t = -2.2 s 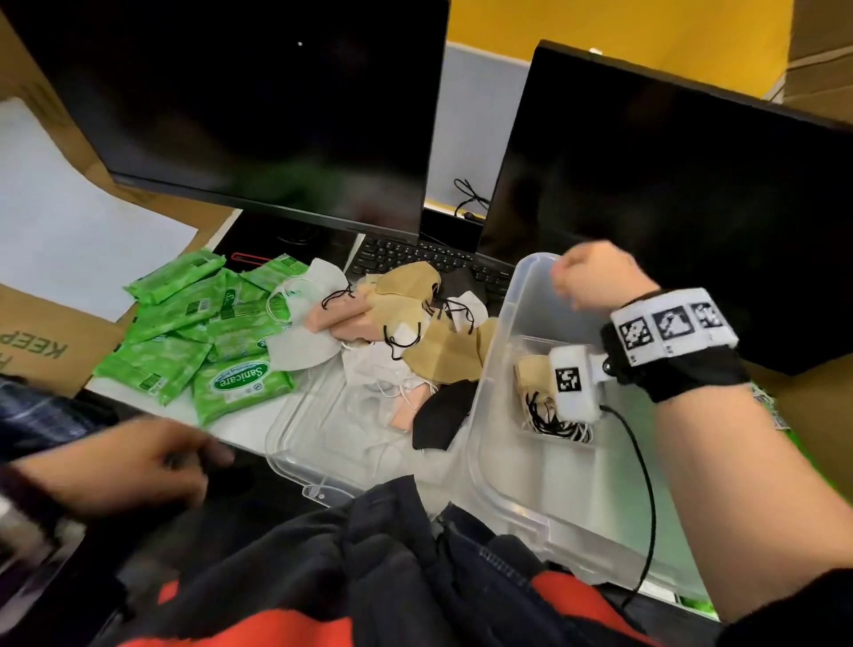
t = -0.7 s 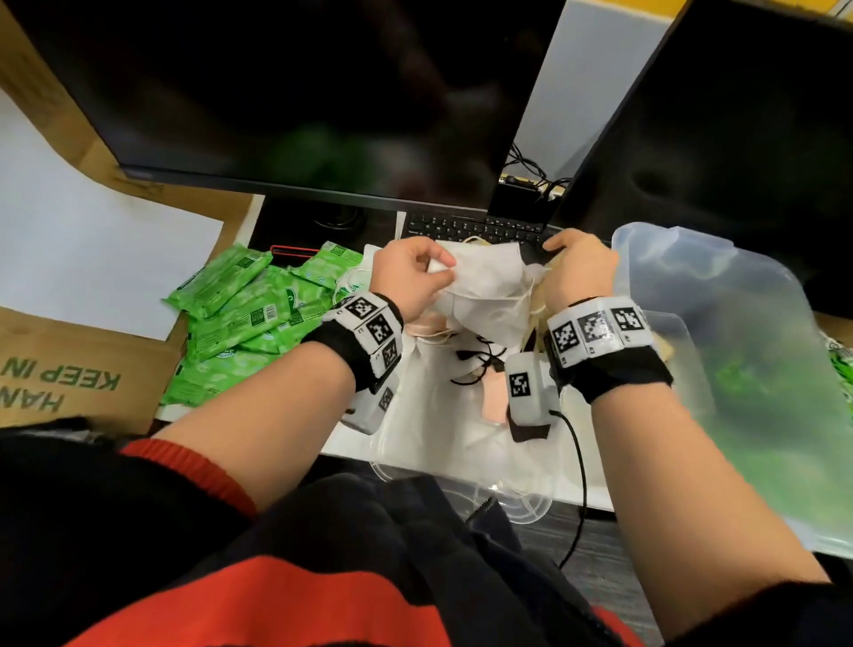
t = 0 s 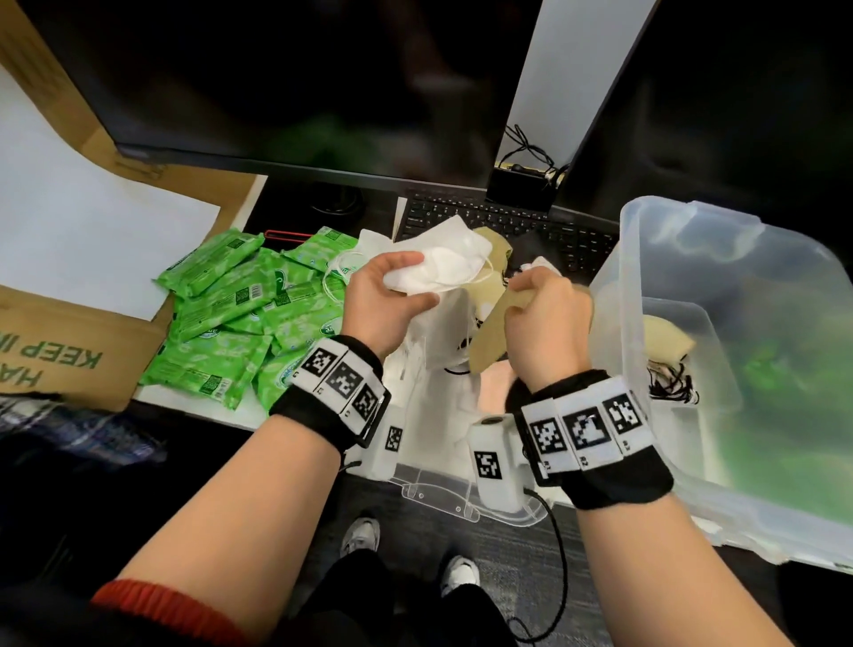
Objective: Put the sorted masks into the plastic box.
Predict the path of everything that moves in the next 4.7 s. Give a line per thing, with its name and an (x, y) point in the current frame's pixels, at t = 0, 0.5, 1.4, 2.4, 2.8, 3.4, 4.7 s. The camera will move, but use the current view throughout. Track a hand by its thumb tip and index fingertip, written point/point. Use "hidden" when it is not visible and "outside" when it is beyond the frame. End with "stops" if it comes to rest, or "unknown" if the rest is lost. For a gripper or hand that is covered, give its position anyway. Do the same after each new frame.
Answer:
white face mask: (440, 257) (443, 302) (442, 330) (417, 329) (433, 338) (411, 317) (432, 392)
tan face mask with black loops: (493, 331) (460, 346) (457, 377) (443, 376) (445, 389) (438, 364) (432, 317)
left hand: (437, 298)/(420, 260) (434, 350)/(429, 312) (418, 406)/(425, 361) (426, 388)/(432, 385) (434, 406)/(434, 407) (408, 383)/(412, 388) (414, 417)/(414, 401)
right hand: (531, 302)/(516, 274) (505, 362)/(479, 330) (474, 377)/(471, 387) (459, 386)/(445, 389) (454, 388)/(450, 330) (465, 371)/(484, 387) (421, 387)/(461, 365)

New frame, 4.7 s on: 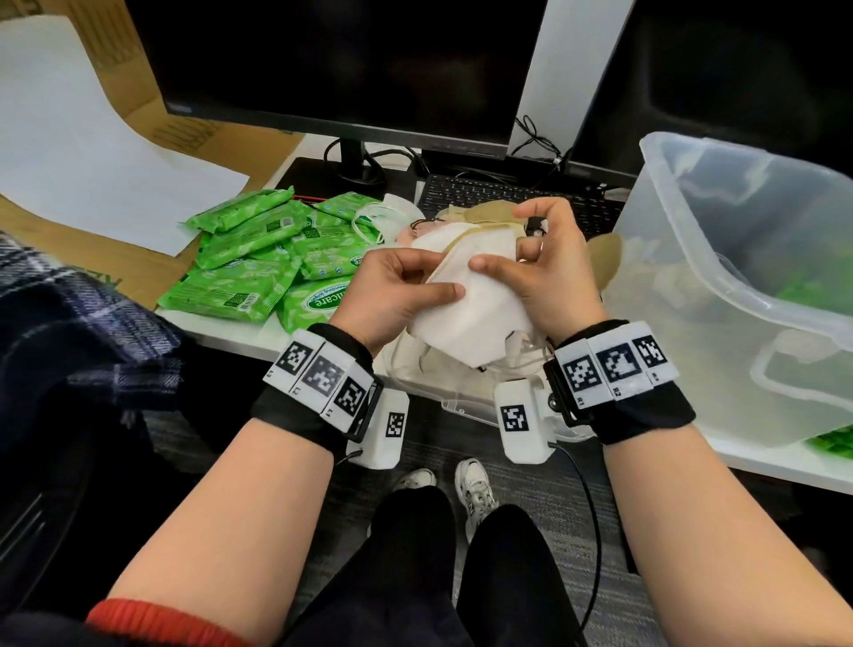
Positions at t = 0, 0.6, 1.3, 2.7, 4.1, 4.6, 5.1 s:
white face mask: (469, 304) (467, 304) (440, 299) (453, 282) (400, 262) (414, 284) (408, 309)
tan face mask with black loops: (467, 233) (475, 241) (455, 281) (469, 235) (386, 202) hidden hidden
white face mask: hidden hidden hidden hidden (480, 334) (486, 251) (446, 295)
left hand: (460, 296)/(463, 270) (461, 298)/(457, 244) (469, 257)/(465, 241) (513, 341)/(461, 220) (396, 279)/(409, 235) (426, 267)/(432, 274) (428, 239)/(443, 268)
right hand: (470, 254)/(514, 217) (486, 242)/(509, 248) (488, 235)/(449, 247) (492, 210)/(459, 244) (485, 347)/(513, 312) (498, 258)/(524, 258) (444, 302)/(446, 289)

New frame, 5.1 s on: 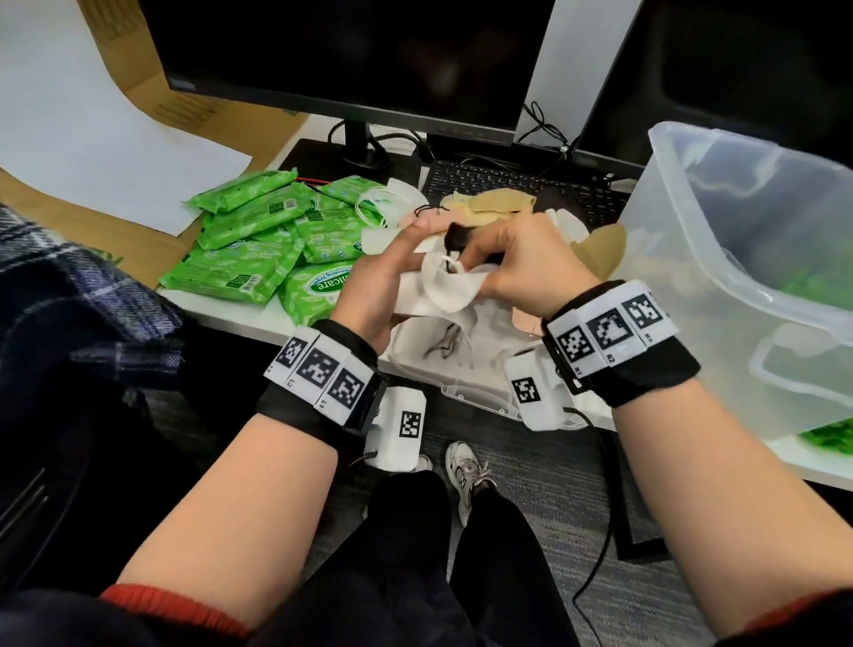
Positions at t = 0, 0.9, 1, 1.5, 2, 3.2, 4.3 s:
white face mask: (449, 280) (439, 284) (434, 282) (416, 256) (423, 269) (419, 219) hidden
black face mask: hidden (506, 284) (508, 250) (463, 269) (464, 276) (456, 287) (464, 268)
left hand: (433, 223)/(447, 254) (420, 279)/(416, 228) (408, 279)/(416, 229) (424, 273)/(425, 246) (440, 288)/(438, 258) (432, 267)/(430, 231) (449, 272)/(452, 251)
right hand: (447, 287)/(449, 275) (518, 263)/(516, 262) (533, 218)/(525, 218) (455, 295)/(444, 278) (459, 269)/(460, 267) (466, 249)/(477, 248) (485, 227)/(502, 234)

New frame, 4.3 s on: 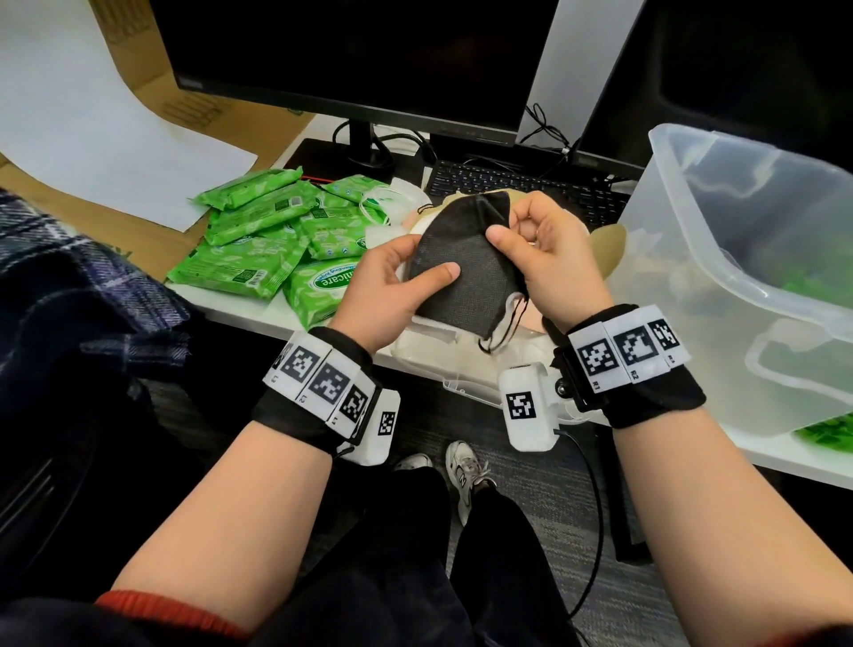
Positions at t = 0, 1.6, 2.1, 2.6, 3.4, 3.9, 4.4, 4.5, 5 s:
black face mask: (467, 264) (433, 241) (438, 254) (440, 263) (447, 283) (438, 273) (428, 281) hidden hidden
black face mask: hidden (552, 301) hidden hidden (551, 229) (483, 201) (438, 221) (429, 217) (414, 229)
white face mask: hidden (550, 359) hidden hidden (535, 271) (489, 275) (483, 310) (478, 306) (459, 280)
left hand: (452, 268)/(455, 247) (434, 257)/(460, 230) (436, 272)/(461, 242) (433, 278)/(462, 250) (444, 281)/(463, 267) (470, 252)/(467, 259) (449, 221)/(472, 248) (451, 232)/(471, 258) (421, 251)/(435, 256)
right hand: (487, 224)/(504, 230) (557, 332)/(529, 291) (550, 338)/(552, 323) (529, 325)/(536, 322) (532, 246)/(515, 226) (487, 245)/(489, 208) (460, 244)/(440, 230) (471, 251)/(450, 223) (448, 359)/(477, 276)

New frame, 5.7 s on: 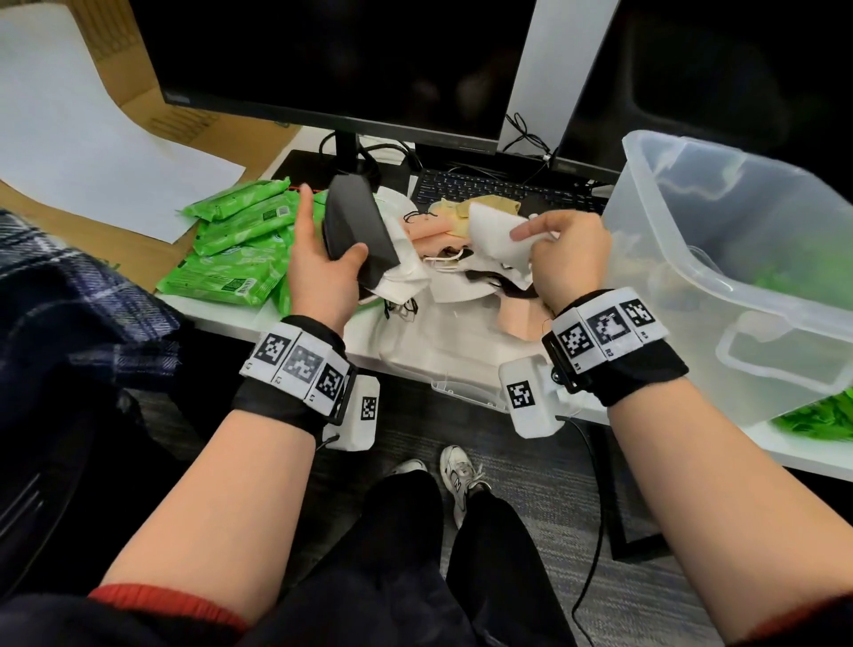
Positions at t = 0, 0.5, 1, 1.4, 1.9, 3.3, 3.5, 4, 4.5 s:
black face mask: (357, 229) (403, 236) (404, 232) (408, 233) (403, 222) (405, 273) (403, 234) (416, 240) (421, 237)
white face mask: (403, 267) (438, 313) (436, 317) (433, 330) (430, 322) (431, 322) (432, 340) (435, 352) (431, 350)
white face mask: (498, 240) (438, 267) (448, 259) (450, 259) (445, 266) (436, 235) (428, 270) (448, 277) (441, 284)
left hand: (363, 247)/(321, 197) (412, 239)/(433, 252) (422, 275)/(426, 252) (419, 261)/(431, 272) (409, 273)/(405, 244) (393, 209)/(426, 254) (422, 290)/(427, 265) (443, 293)/(445, 273) (440, 294)/(420, 213)
right hand: (555, 247)/(513, 227) (472, 276)/(419, 245) (491, 261)/(470, 238) (485, 223)/(478, 213) (482, 283)/(442, 243) (449, 271)/(446, 261) (488, 282)/(443, 263) (458, 253)/(482, 238) (447, 239)/(458, 222)

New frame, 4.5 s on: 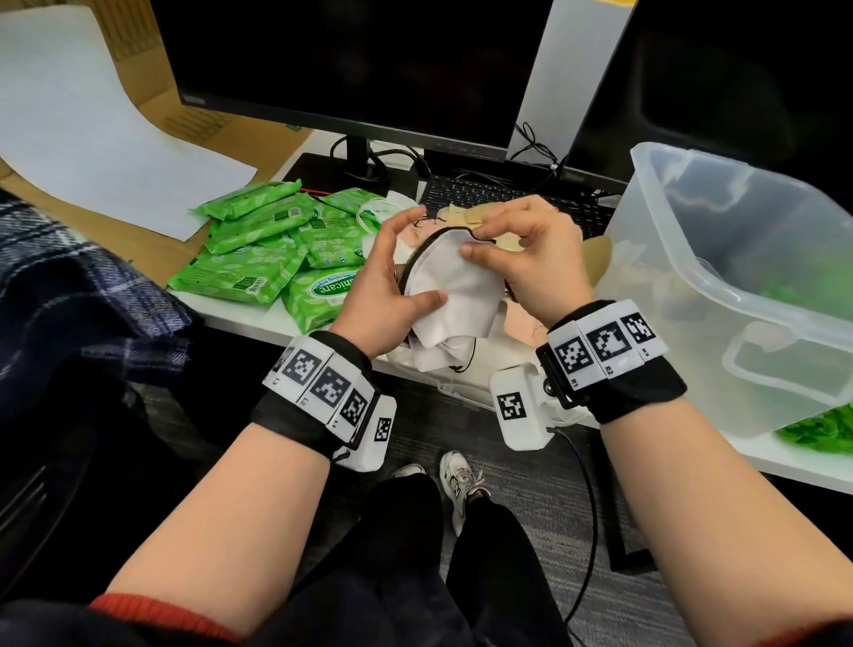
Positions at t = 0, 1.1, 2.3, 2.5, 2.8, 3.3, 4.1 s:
black face mask: (433, 240) (545, 173) (430, 289) (439, 295) (441, 298) (448, 302) (448, 314)
white face mask: (440, 352) (411, 298) hidden hidden hidden hidden hidden
white face mask: (453, 287) (524, 215) (429, 227) (436, 238) (448, 235) (440, 242) (440, 267)
left hand: (450, 297)/(433, 216) (402, 272)/(403, 253) (415, 290)/(425, 266) (428, 287)/(439, 255) (430, 283)/(439, 254) (438, 288)/(442, 267) (449, 299)/(453, 252)
right hand: (458, 243)/(470, 226) (544, 204)/(564, 217) (465, 270)/(440, 252) (447, 268)/(453, 242) (451, 266)/(470, 251) (455, 266)/(472, 260) (449, 283)/(464, 273)

